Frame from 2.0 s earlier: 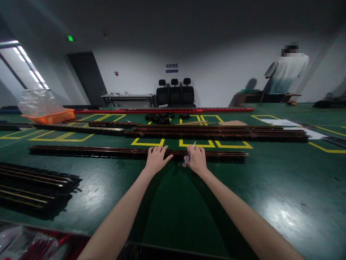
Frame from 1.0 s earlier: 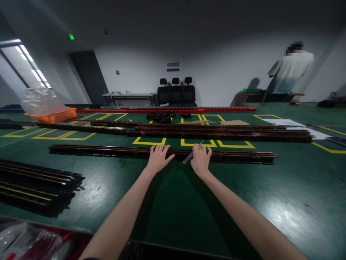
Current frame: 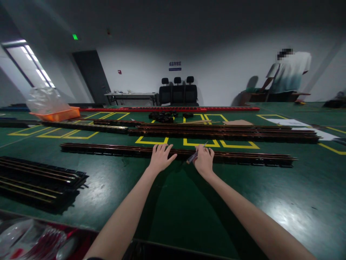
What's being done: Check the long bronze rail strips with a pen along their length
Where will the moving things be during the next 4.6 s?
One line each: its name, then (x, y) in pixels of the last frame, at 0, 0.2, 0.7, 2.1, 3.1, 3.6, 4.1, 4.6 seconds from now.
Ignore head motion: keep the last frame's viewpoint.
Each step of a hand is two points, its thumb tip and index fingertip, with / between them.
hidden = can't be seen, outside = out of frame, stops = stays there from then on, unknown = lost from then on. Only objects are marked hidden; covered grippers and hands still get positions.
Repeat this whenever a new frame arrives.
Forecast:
long black rail strip with bronze rods: (172, 154) (173, 154) (180, 154) (192, 155) (205, 156) (215, 157) (215, 157) (226, 158)
silver pen: (195, 155) (192, 155) (194, 153) (191, 155) stops
right hand: (197, 156)/(195, 152) (189, 155)/(192, 152) (196, 156)/(193, 151) (188, 155)/(191, 152) (189, 156)/(190, 152) (193, 155)/(190, 153) (186, 156)/(188, 152) (193, 156)/(189, 153)

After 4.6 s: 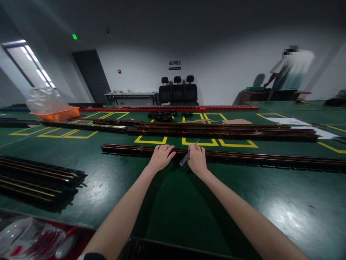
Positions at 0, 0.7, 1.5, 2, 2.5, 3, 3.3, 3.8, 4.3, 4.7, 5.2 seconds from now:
long black rail strip with bronze rods: (224, 157) (230, 158) (237, 158) (249, 159) (258, 159) (260, 160) (264, 160) (268, 160) (274, 161) (274, 160) (269, 158)

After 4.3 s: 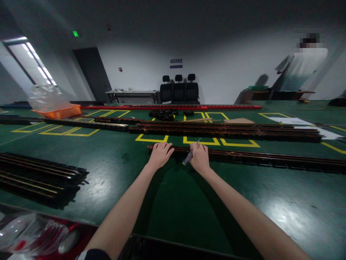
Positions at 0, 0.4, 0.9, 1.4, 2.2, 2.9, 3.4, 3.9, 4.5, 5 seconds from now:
long black rail strip with bronze rods: (277, 160) (276, 160) (272, 158) (254, 154) (234, 157) (224, 155) (229, 156) stops
silver pen: (191, 154) (191, 154) (192, 156) (193, 159) (192, 138) (167, 137) (166, 138) (165, 138) (168, 139) (169, 138)
left hand: (173, 148)/(173, 145) (173, 148)/(172, 145) (172, 149)/(172, 147) (173, 150)/(173, 148) (149, 146)/(153, 149) stops
right hand: (192, 153)/(189, 151) (192, 155)/(190, 153) (193, 155)/(190, 153) (192, 157)/(189, 153) (179, 133)/(175, 135) (160, 138)/(160, 141) (161, 136)/(159, 142) (159, 136)/(159, 142) (161, 137)/(162, 143) (163, 137)/(164, 142)

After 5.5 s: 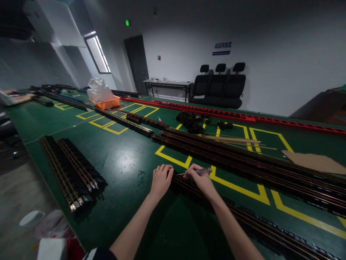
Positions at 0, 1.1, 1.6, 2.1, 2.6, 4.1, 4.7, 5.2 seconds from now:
long black rail strip with bronze rods: (288, 241) (289, 242) (293, 243) (297, 246) (299, 246) outside outside outside
silver pen: (196, 172) (206, 177) (206, 178) (207, 182) (214, 183) (225, 188) stops
left hand: (171, 169)/(173, 169) (178, 175)/(181, 174) (176, 188)/(185, 176) (182, 189)/(187, 178) (183, 188)/(185, 179) stops
right hand: (187, 169)/(187, 174) (197, 173)/(198, 180) (196, 173)/(198, 180) (197, 176)/(197, 183) (203, 178)/(203, 185) (213, 182)/(213, 189) (213, 183)/(214, 190) (213, 184)/(214, 191)

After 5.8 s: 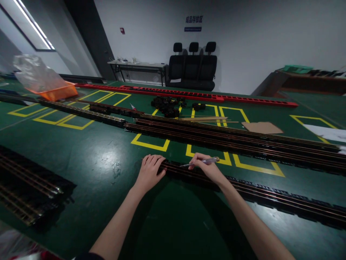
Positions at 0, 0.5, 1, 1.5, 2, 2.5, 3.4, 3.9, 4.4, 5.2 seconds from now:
long black rail strip with bronze rods: (270, 196) (271, 198) (271, 198) (271, 198) (260, 195) (260, 194) (260, 194) (260, 194) (250, 193) (249, 191)
silver pen: (201, 162) (208, 163) (212, 162) (211, 162) (201, 165) (202, 164) (205, 164) stops
left hand: (163, 167)/(165, 160) (163, 167)/(166, 160) (163, 168)/(165, 160) (162, 167)/(166, 159) (156, 167)/(166, 159) (170, 173)/(173, 162) (167, 169)/(174, 162) (167, 170)/(175, 163) (159, 168)/(169, 162) (170, 170)/(173, 162)
right hand: (191, 160)/(192, 166) (200, 161)/(201, 167) (203, 160)/(204, 167) (202, 160)/(202, 166) (192, 162)/(192, 167) (192, 161)/(192, 167) (195, 161)/(195, 167) (196, 162)/(197, 168) stops

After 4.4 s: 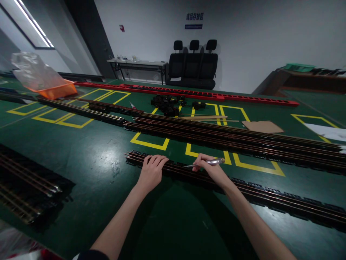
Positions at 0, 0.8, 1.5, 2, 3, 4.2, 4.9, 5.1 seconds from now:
long black rail strip with bronze rods: (249, 192) (249, 191) (242, 188) (239, 188) (238, 187) (228, 184) stops
left hand: (159, 167)/(168, 161) (169, 169)/(172, 161) (163, 166)/(170, 159) (161, 167)/(169, 160) (170, 170)/(171, 160) (163, 167)/(171, 159) (163, 167)/(171, 160) (167, 170)/(172, 160)

